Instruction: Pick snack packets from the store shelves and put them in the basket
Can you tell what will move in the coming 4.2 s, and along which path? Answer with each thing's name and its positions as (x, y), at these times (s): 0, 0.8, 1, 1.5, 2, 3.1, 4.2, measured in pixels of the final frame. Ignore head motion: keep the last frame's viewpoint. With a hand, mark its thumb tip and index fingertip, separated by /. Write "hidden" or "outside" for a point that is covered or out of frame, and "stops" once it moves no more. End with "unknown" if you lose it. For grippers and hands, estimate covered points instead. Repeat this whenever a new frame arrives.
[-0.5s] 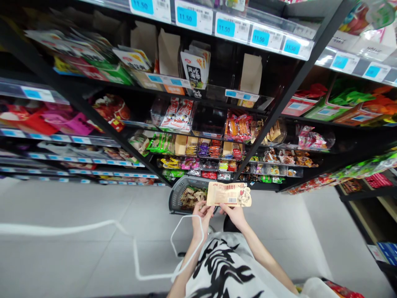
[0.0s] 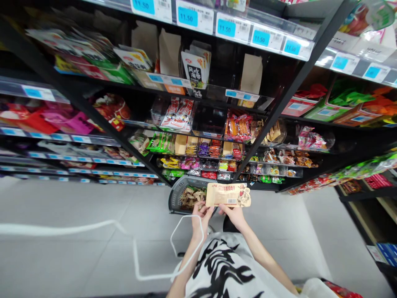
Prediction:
beige snack packet: (228, 195) (234, 197) (224, 201) (219, 195) (222, 195) (225, 200) (225, 201)
left hand: (214, 206)/(206, 204) (218, 211)/(215, 202) (220, 213)/(221, 202) (216, 208)/(210, 201) (215, 206)/(215, 205) (231, 222)/(229, 211) (228, 218)/(226, 206)
right hand: (220, 205)/(219, 209) (224, 204)/(225, 211) (221, 208)/(223, 213) (228, 199)/(229, 201) (231, 198)/(228, 198) (235, 195)/(235, 195) (235, 196)/(235, 196)

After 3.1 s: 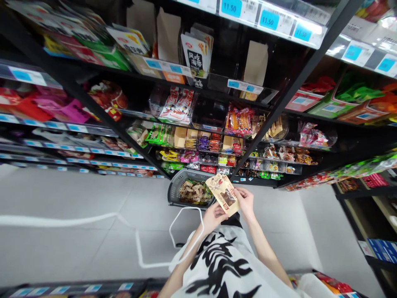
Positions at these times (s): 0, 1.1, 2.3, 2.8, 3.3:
beige snack packet: (224, 195) (224, 196) (284, 154) (286, 126) (279, 129)
right hand: (235, 189)/(234, 190) (235, 190)/(234, 191) (285, 164)/(284, 160) (286, 131)/(286, 128) (278, 132)/(278, 133)

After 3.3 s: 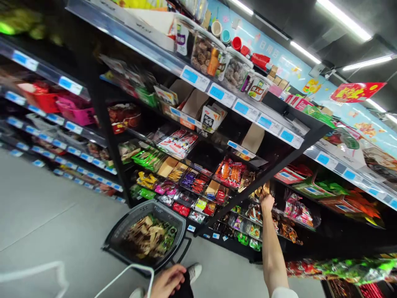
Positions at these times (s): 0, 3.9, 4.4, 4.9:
beige snack packet: hidden (147, 255) (127, 259) (80, 267)
right hand: (264, 194)/(263, 195) (149, 251)/(150, 254) unknown

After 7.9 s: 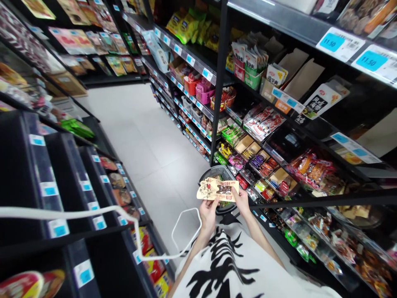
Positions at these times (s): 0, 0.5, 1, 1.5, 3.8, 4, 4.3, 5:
beige snack packet: (218, 190) (218, 191) (217, 190) (220, 189) (219, 198) (220, 199) (220, 203) (272, 217)
right hand: (233, 188)/(229, 191) (233, 189)/(229, 193) (232, 189)/(228, 192) (235, 188)/(230, 190) (232, 192)/(232, 194) (232, 192)/(232, 195) (234, 195)/(232, 194) (287, 209)/(278, 208)

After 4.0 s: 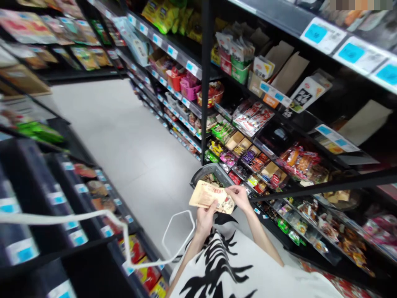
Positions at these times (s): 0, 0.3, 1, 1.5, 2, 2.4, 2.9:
beige snack packet: (212, 197) (213, 202) (264, 209) (326, 216) (361, 204) (353, 201) (347, 199)
right hand: (224, 189)/(224, 192) (226, 192)/(224, 191) (278, 199)/(270, 200) (328, 219)/(324, 218) (370, 203)/(361, 204) (364, 198)/(359, 199) (359, 193)/(354, 193)

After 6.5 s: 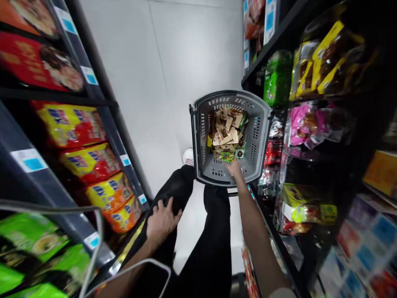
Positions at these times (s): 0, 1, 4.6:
left hand: (179, 208)/(172, 197) (170, 201)/(170, 190) unknown

